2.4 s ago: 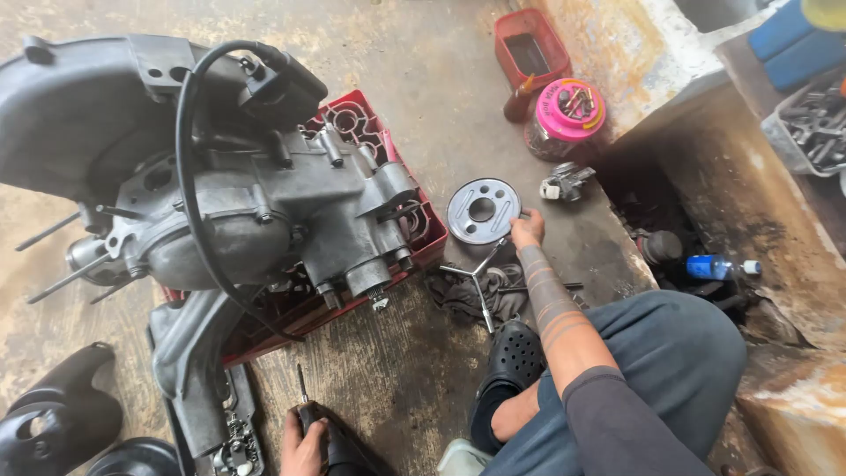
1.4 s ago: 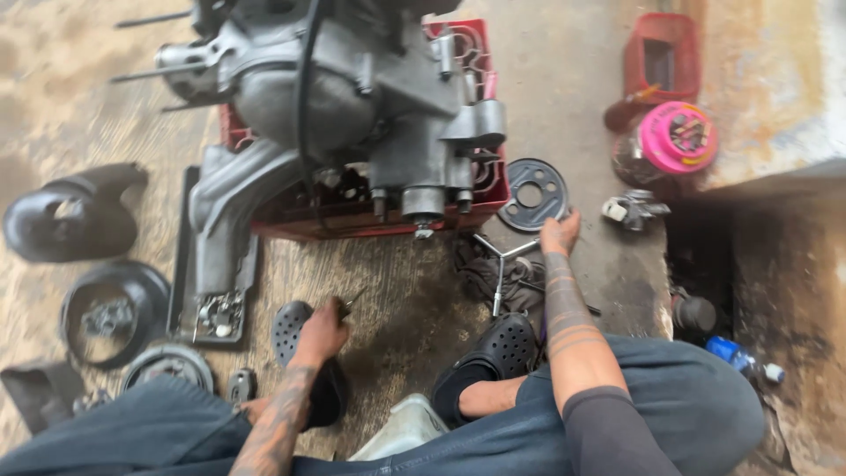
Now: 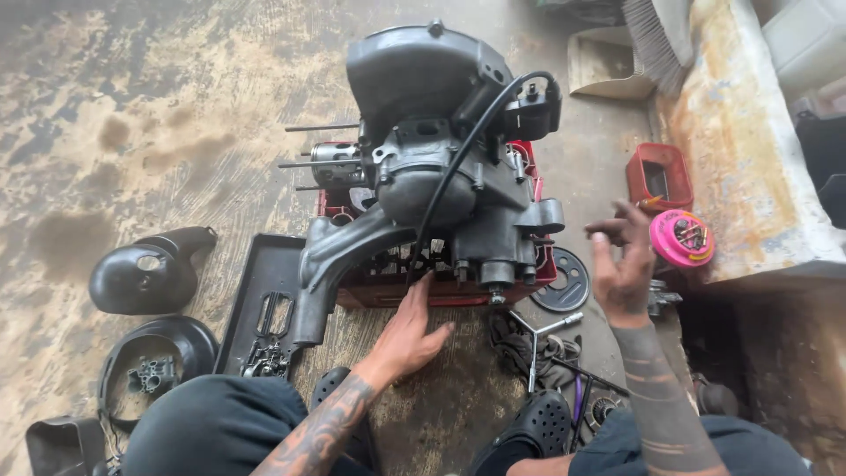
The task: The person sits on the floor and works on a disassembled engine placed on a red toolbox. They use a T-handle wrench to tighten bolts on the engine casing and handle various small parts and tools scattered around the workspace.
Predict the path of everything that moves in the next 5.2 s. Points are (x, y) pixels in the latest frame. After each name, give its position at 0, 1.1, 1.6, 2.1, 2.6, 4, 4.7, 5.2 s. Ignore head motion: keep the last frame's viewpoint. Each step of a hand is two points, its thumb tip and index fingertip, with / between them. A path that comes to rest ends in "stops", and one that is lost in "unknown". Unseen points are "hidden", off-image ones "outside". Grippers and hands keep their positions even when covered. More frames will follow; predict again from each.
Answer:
left hand: (454, 326)/(431, 274) (459, 279)/(449, 258) (457, 284)/(441, 257) (457, 285)/(440, 265) (458, 287)/(441, 266) (464, 292)/(448, 270) (469, 289)/(458, 268) (465, 289)/(461, 282)
right hand: (601, 235)/(616, 200) (474, 272)/(473, 260) (475, 272)/(474, 257) (454, 330)/(460, 295) (440, 332)/(473, 281) (456, 290)/(447, 282) (464, 280)/(468, 279) (462, 287)/(462, 292)

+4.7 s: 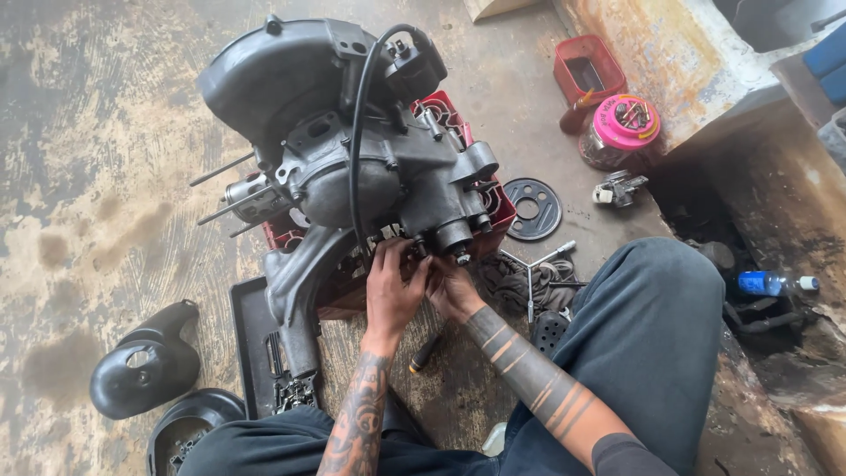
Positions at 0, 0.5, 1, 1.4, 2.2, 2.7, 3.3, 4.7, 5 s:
left hand: (428, 257)/(410, 242) (422, 259)/(416, 254) (414, 323)/(396, 304) (208, 447)/(216, 425) outside (256, 400)/(245, 381) (470, 263)/(464, 222) (472, 250)/(473, 218) (477, 250)/(464, 222)
right hand: (426, 250)/(429, 247) (428, 257)/(429, 261) (437, 308)/(434, 299) (427, 322)/(428, 317) (409, 359)/(405, 347) (497, 268)/(497, 262) (477, 240)/(476, 213) (472, 232)/(476, 214) (471, 231)/(478, 213)

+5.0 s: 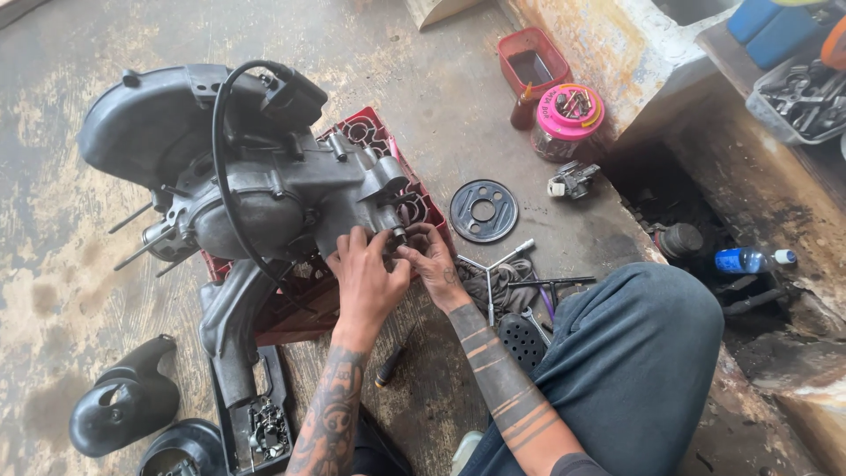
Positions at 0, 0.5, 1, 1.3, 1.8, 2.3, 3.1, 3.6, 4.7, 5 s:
left hand: (400, 266)/(387, 238) (397, 262)/(387, 241) (387, 269)/(387, 240) (419, 309)/(418, 286) (422, 264)/(411, 253) (420, 246)/(415, 242) (422, 248)/(413, 244) (409, 245)/(410, 239) (441, 337)/(446, 332) (329, 392)/(334, 394)
right hand: (396, 246)/(405, 226) (394, 247)/(405, 227) (407, 233)/(407, 230) (407, 232)/(407, 227) (420, 255)/(407, 227) (419, 257)/(407, 222) (420, 260)/(406, 225) (409, 259)/(407, 228) (435, 331)/(428, 311) (419, 341)/(428, 313)

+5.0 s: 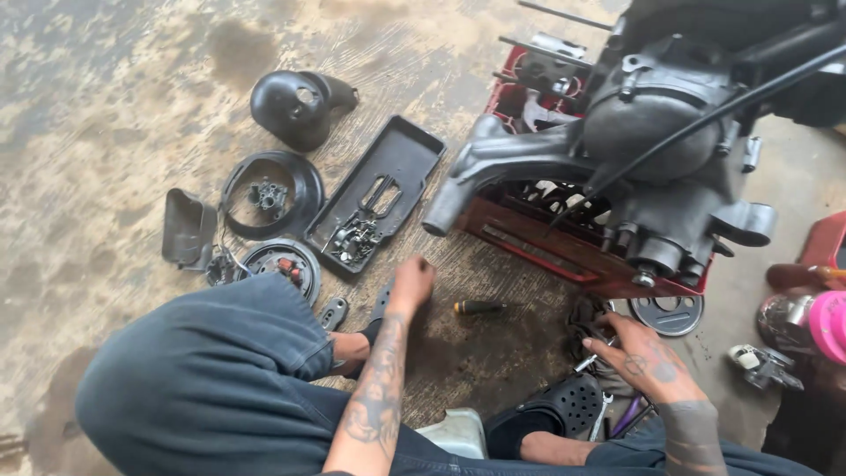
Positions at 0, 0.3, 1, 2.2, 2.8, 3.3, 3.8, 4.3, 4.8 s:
left hand: (430, 268)/(428, 272) (348, 227)/(351, 228) (315, 220)/(306, 209) (366, 193)/(375, 180) (367, 186)/(379, 186) (366, 185)/(372, 185) (363, 186)/(373, 186) (367, 184)/(377, 181) (372, 186)/(376, 172)
right hand: (585, 339)/(598, 326) (588, 344)/(602, 316) (605, 344)/(614, 326) (606, 378)/(622, 360) (616, 369)/(626, 354) (605, 339)/(622, 331) stops

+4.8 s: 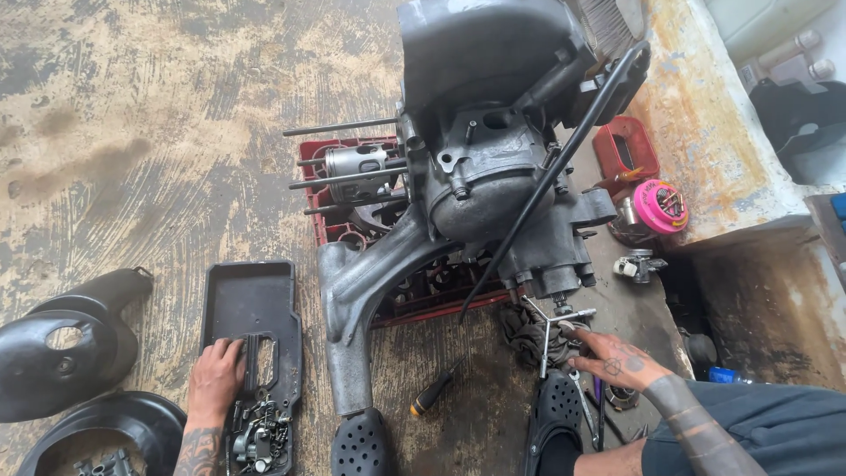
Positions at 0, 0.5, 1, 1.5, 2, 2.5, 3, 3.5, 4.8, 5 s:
left hand: (246, 358)/(238, 339) (248, 363)/(245, 346) (250, 364)/(249, 339) (257, 355)/(250, 344) (217, 370)/(205, 372) (163, 416)/(137, 417) (278, 432)/(267, 368) (535, 367)/(516, 329) unknown
right hand: (568, 359)/(569, 332) (569, 360)/(570, 330) (572, 356)/(572, 330) (565, 353)/(565, 332) (589, 358)/(582, 330) (592, 364)/(586, 335) (604, 362)/(596, 327) (609, 355)/(597, 324) (547, 351)/(544, 329) (542, 349)/(542, 330)

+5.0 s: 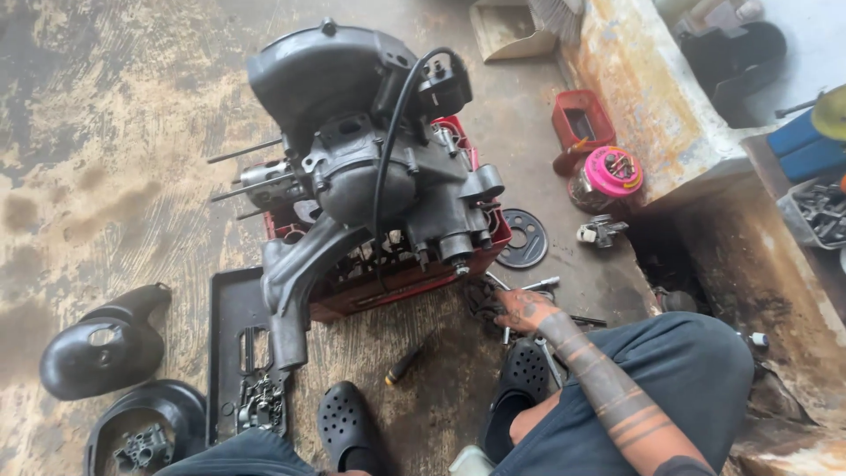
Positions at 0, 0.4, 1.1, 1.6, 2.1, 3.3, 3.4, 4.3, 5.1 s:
right hand: (496, 319)/(499, 302) (496, 314)/(501, 302) (506, 322)/(510, 301) (507, 319)/(504, 295) (515, 322)/(513, 300) (522, 318)/(520, 295) (523, 318)/(523, 296) (529, 324)/(527, 298) (488, 327)/(490, 308)

